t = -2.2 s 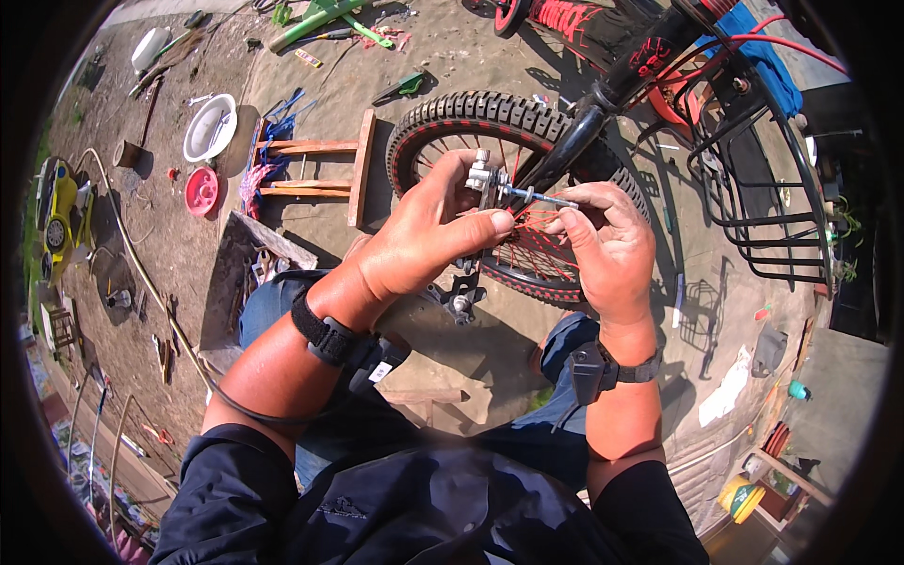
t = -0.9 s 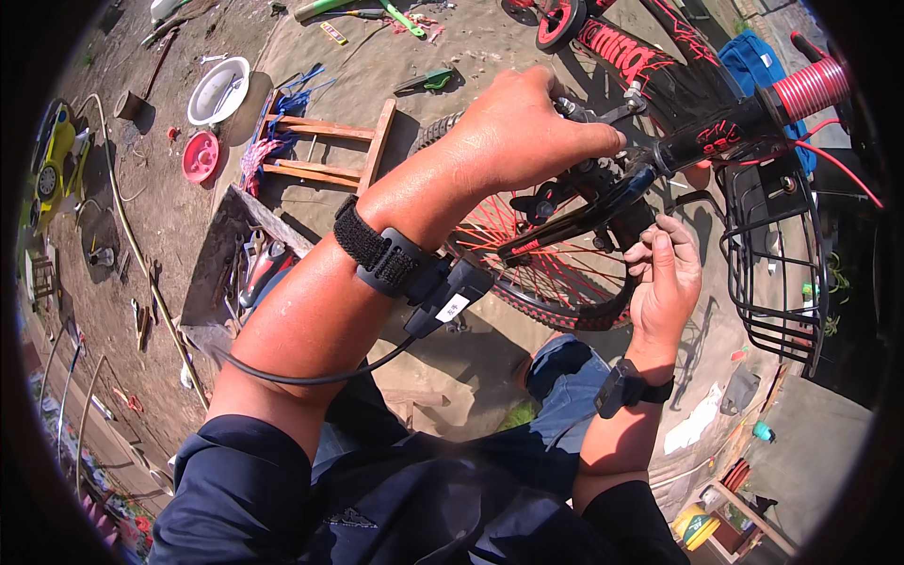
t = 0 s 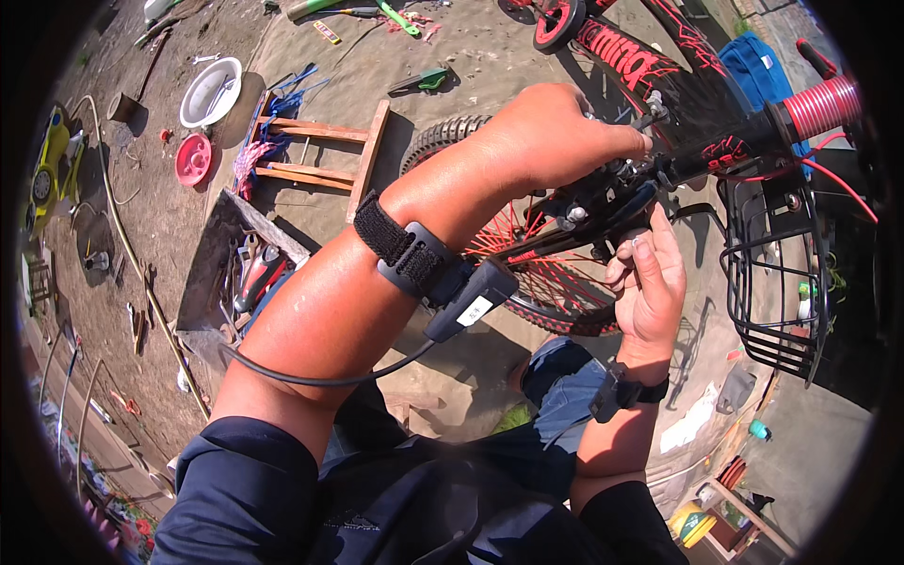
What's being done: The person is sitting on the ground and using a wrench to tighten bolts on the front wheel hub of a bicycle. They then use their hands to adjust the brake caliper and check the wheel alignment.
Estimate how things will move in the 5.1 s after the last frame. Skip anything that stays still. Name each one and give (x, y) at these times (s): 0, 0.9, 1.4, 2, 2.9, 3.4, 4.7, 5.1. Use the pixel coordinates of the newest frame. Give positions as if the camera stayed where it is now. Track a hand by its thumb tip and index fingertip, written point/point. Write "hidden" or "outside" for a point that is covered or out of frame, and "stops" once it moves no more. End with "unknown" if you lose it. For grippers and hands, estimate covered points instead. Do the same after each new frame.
black brake caliper with long silver bolt: (621, 138) (640, 164) (627, 162) (627, 159) (629, 156) (620, 153) (576, 131) (558, 117)
left hand: (646, 147)/(582, 147) (625, 174)/(605, 137) (567, 182)/(593, 140) (570, 189)/(590, 132) (589, 171)/(593, 137) (589, 175)/(582, 129) (533, 144)/(545, 111) (516, 149)/(536, 100)
right hand: (642, 237)/(647, 198) (624, 238)/(637, 194) (619, 237)/(637, 194) (618, 235)/(636, 191) (616, 236)/(633, 195) (614, 233)/(633, 196) (627, 231)/(634, 193) (643, 248)/(631, 234)

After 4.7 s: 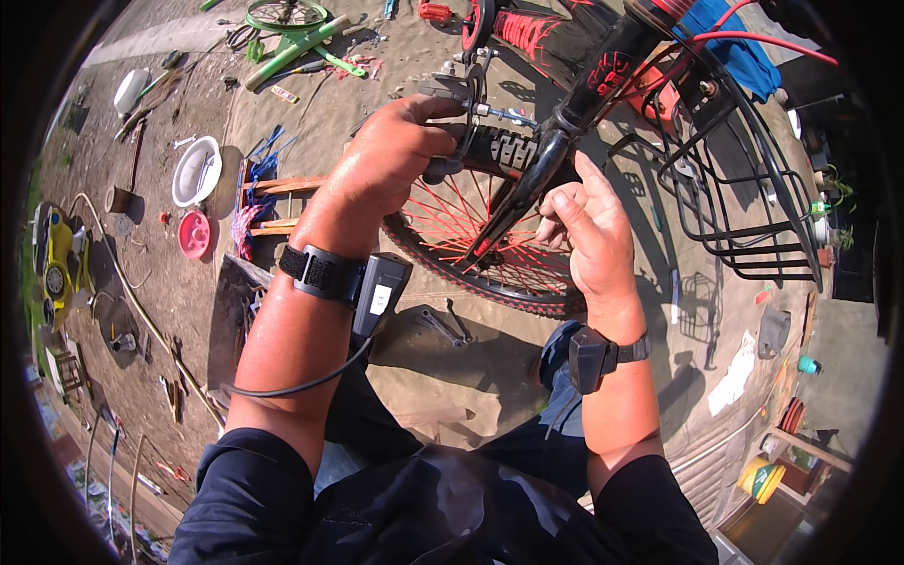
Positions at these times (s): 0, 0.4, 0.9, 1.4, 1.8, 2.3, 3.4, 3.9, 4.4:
black brake caliper with long silver bolt: (470, 116) (438, 109) (454, 184) (487, 339) (461, 391) (443, 393) stops
left hand: (452, 142)/(463, 109) (431, 150)/(445, 102) (446, 202)/(451, 174) (477, 344)/(486, 328) (444, 379)/(460, 375) (428, 284)/(444, 271) (382, 241)/(386, 222) (467, 231)/(461, 220) (477, 230)/(472, 221)
right hand: (564, 191)/(574, 155) (592, 203)/(577, 194) (583, 243)/(571, 231) (596, 261)/(585, 255) (601, 274)/(586, 265) (597, 281)/(584, 268) (522, 311)/(520, 297) (546, 243)/(562, 222) (563, 204)/(547, 201)

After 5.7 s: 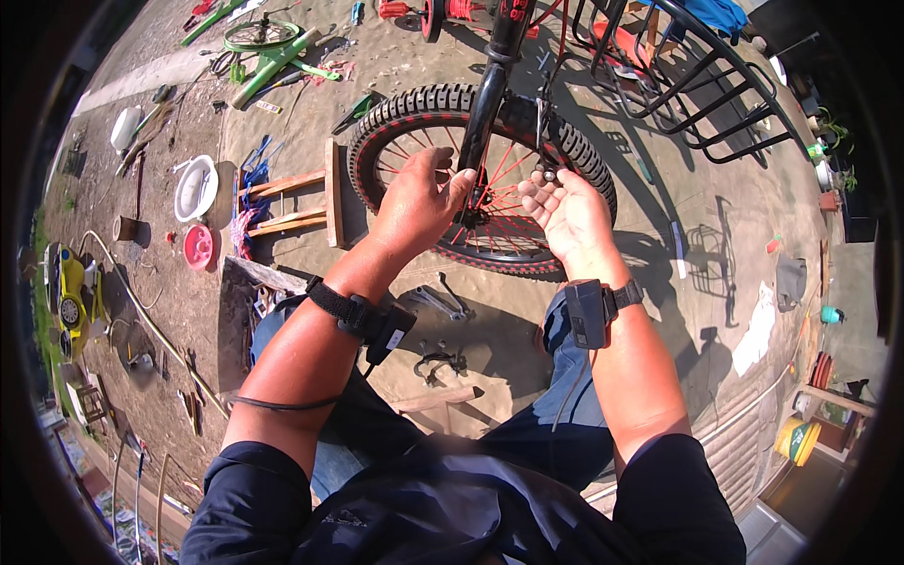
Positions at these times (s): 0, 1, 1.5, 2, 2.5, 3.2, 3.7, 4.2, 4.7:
black brake caliper with red cable: (542, 134) (542, 134) (530, 125) (543, 126) (565, 136) (589, 147) (559, 176) (511, 174) (457, 176)
black and red bicycle with basket: (497, 71) (493, 75) (490, 68) (494, 70) (488, 69) (496, 74) (478, 68) (464, 67) (451, 90)
left hand: (466, 175)/(447, 161) (475, 172)/(456, 169) (468, 172)/(452, 166) (470, 174)/(455, 164) (462, 169)/(444, 164) (463, 172)/(448, 163) (437, 157)/(425, 146) (420, 147)/(406, 134) (425, 193)/(432, 190)
right hand: (562, 170)/(542, 174) (588, 158)/(599, 164) (513, 103)/(524, 118) (533, 109)/(547, 130) (562, 134)/(585, 102) (598, 145)/(590, 137) (563, 167)/(571, 142) (511, 178)/(534, 167) (475, 200)/(484, 183)

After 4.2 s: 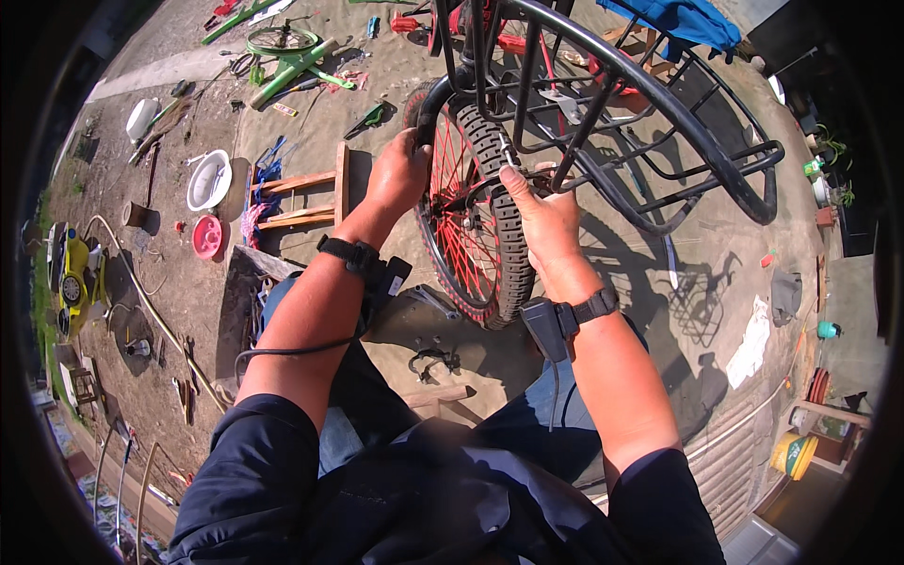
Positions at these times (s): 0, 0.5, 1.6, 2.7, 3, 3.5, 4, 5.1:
black brake caliper with red cable: (506, 172) (457, 173) (444, 170) stops
black and red bicycle with basket: (469, 79) (449, 101) (433, 103) stops
left hand: (427, 148)/(415, 137) (430, 183)/(435, 184) (415, 173)/(434, 167) (410, 171)/(414, 186) (404, 171)/(407, 188) (449, 225)/(418, 178) (447, 218)/(417, 183) (416, 174)/(417, 184)
right hand: (504, 172)/(527, 167) (472, 190)/(482, 179) (459, 201)/(447, 181) (436, 245)/(436, 195) (434, 245)/(436, 194) (436, 245)/(433, 196) (437, 239)/(431, 200) (438, 237)/(443, 195)

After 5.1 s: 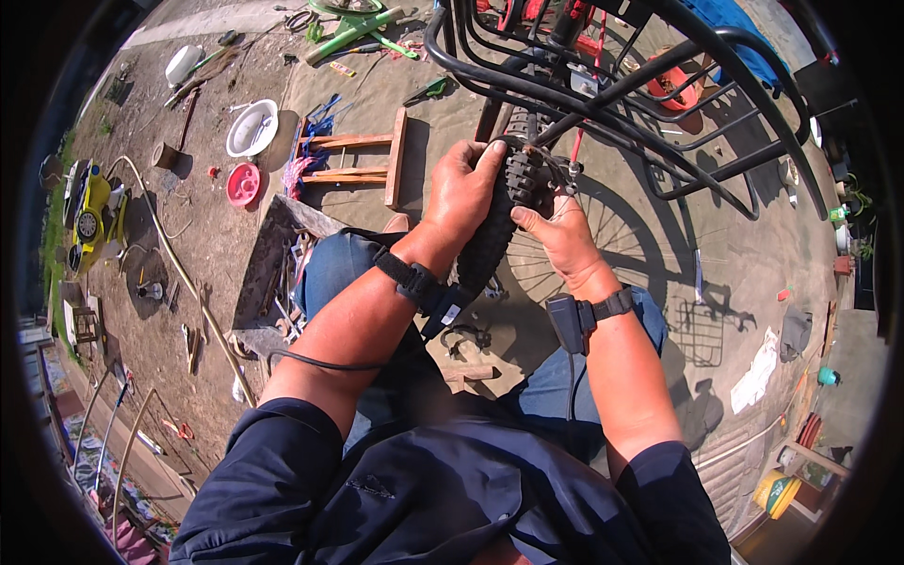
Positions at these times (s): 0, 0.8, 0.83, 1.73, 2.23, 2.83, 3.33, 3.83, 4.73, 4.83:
black brake caliper with red cable: (528, 153) (530, 154) (531, 155) (532, 167) (540, 186) (536, 189) stops
left hand: (499, 144)/(494, 155) (505, 145)/(490, 156) (508, 146)/(490, 157) (515, 213)/(505, 160) (520, 225)/(504, 184) (517, 225)/(490, 190) (516, 226)/(491, 189) (515, 224)/(493, 193) (517, 227)/(489, 202) (516, 227)/(488, 203)
right hand: (514, 208)/(521, 170) (514, 210)/(520, 171) (515, 210)/(522, 170) (519, 219)/(538, 178) (526, 233)/(538, 191) (525, 232)/(537, 191) (522, 231)/(532, 195) stops

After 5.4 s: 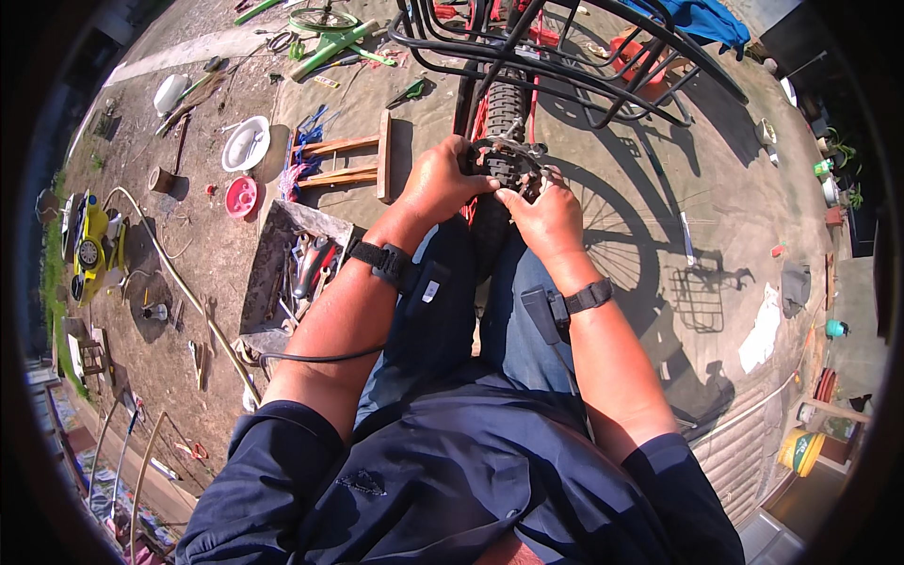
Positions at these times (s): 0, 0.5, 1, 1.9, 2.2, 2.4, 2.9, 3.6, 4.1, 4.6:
black brake caliper with red cable: (506, 155) (503, 154) (512, 161) (512, 178) (511, 178) (513, 177) (514, 178) (515, 185) (525, 187) (526, 187)
left hand: (492, 185)/(469, 164) (493, 185)/(465, 169) (496, 186)/(469, 172) (495, 167)/(489, 187) (499, 167)/(489, 185) (499, 166)/(491, 185) (496, 162)/(504, 176) (483, 187)/(504, 201) (499, 203)/(510, 216) (508, 203)/(512, 222)
right hand: (501, 192)/(530, 179) (501, 192)/(529, 182) (507, 194)/(534, 187) (547, 200)/(519, 206) (546, 199)/(520, 204) (544, 200)/(521, 204) (544, 203)/(521, 204) (547, 207)/(526, 205) (524, 229)/(549, 198) (529, 229)/(551, 198)

